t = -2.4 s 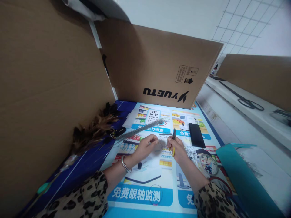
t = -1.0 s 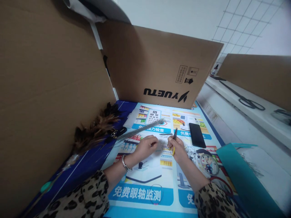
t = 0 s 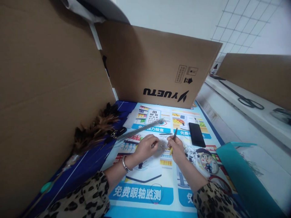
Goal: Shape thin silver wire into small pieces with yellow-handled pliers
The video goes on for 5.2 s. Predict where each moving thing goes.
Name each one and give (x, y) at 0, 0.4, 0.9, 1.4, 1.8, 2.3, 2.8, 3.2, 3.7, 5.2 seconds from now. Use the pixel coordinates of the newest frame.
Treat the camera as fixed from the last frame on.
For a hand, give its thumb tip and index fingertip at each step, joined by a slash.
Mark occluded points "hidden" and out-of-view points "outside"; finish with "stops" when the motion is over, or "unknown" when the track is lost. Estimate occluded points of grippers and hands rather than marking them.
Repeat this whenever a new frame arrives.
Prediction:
yellow-handled pliers: (174, 139) (174, 140) (174, 140) (173, 139) (173, 138) (172, 139) (172, 140) (173, 139) (170, 141) (167, 144)
left hand: (157, 143)/(160, 144) (155, 143)/(158, 143) (156, 142)/(159, 143) (158, 141)/(160, 143) (157, 138)/(157, 141) (155, 135)/(155, 140) (156, 135)/(156, 139) (156, 136)/(156, 140) (157, 138)/(157, 142) (154, 136)/(155, 140)
right hand: (170, 138)/(170, 139) (170, 139)/(170, 140) (170, 139)/(169, 139) (170, 138)/(169, 139) (169, 138)/(169, 140) (167, 140)/(167, 141) (167, 140)/(167, 142) (169, 139)/(167, 139) (165, 143)/(162, 138) (163, 144)/(162, 144)

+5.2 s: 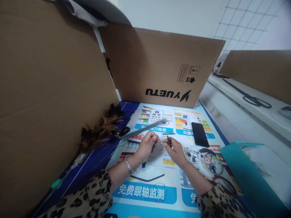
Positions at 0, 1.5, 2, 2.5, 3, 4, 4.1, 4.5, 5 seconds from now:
yellow-handled pliers: (170, 144) (170, 143) (171, 141) (177, 136) (174, 140) (181, 138) stops
thin silver wire piece: (160, 143) (161, 143) (162, 140) (163, 135) (165, 137) (175, 133) stops
left hand: (157, 136)/(158, 140) (158, 142)/(161, 145) (158, 139)/(161, 141) (157, 136)/(160, 135) (162, 136)/(167, 134) (173, 128)/(179, 128) (173, 128)/(179, 128) (173, 129)/(179, 129) (174, 129)/(180, 130)
right hand: (166, 144)/(164, 143) (166, 143)/(165, 144) (167, 142)/(166, 143) (174, 136)/(171, 132) (170, 139)/(170, 141) (178, 138)/(181, 141) stops

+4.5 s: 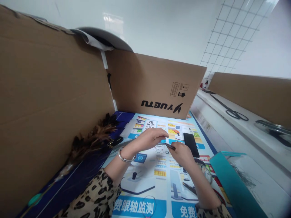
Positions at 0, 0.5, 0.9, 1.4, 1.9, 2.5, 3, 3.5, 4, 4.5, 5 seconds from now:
thin silver wire piece: (164, 142) (164, 142) (164, 143) (165, 141) (169, 138) (169, 139) stops

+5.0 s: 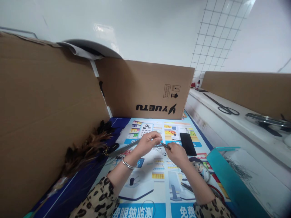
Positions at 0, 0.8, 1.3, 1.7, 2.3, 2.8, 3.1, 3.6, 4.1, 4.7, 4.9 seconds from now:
yellow-handled pliers: (168, 147) (172, 143) (172, 143) (172, 143) (171, 143) (171, 144) (171, 144) (171, 144) (174, 142) (173, 143) (172, 143)
right hand: (165, 146)/(169, 151) (175, 145)/(177, 144) (174, 145)/(176, 144) (173, 143)/(176, 144) (173, 142)/(176, 144) (173, 143)/(176, 145) (173, 143)/(176, 145) (173, 144)/(176, 145) (176, 143)/(179, 142) stops

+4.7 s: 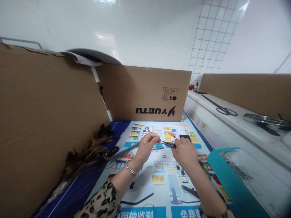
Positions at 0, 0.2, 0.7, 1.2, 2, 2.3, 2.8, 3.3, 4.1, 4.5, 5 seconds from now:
yellow-handled pliers: (171, 145) (171, 145) (171, 145) (171, 145) (170, 146) (170, 147) (170, 147) (167, 148) (164, 151) (168, 149) (169, 149)
thin silver wire piece: (161, 141) (161, 141) (161, 142) (161, 142) (161, 143) (161, 143) (161, 144) (154, 147) (152, 151) (154, 150) (155, 149)
left hand: (158, 137)/(159, 140) (159, 139)/(159, 141) (160, 140)/(161, 142) (160, 140)/(161, 142) (160, 140)/(161, 143) (160, 141)/(161, 142) (160, 141)/(161, 143) (149, 139)/(149, 141) (148, 142)/(148, 144) (149, 143)/(149, 145) (150, 144)/(150, 146)
right hand: (174, 145)/(177, 145) (174, 145)/(177, 145) (174, 146)/(177, 146) (173, 145)/(176, 147) (173, 146)/(175, 148) (173, 147)/(175, 148) (172, 148)/(174, 149) (160, 149)/(160, 149) (157, 154)/(156, 155) (160, 152)/(160, 151) (161, 149)/(161, 151)

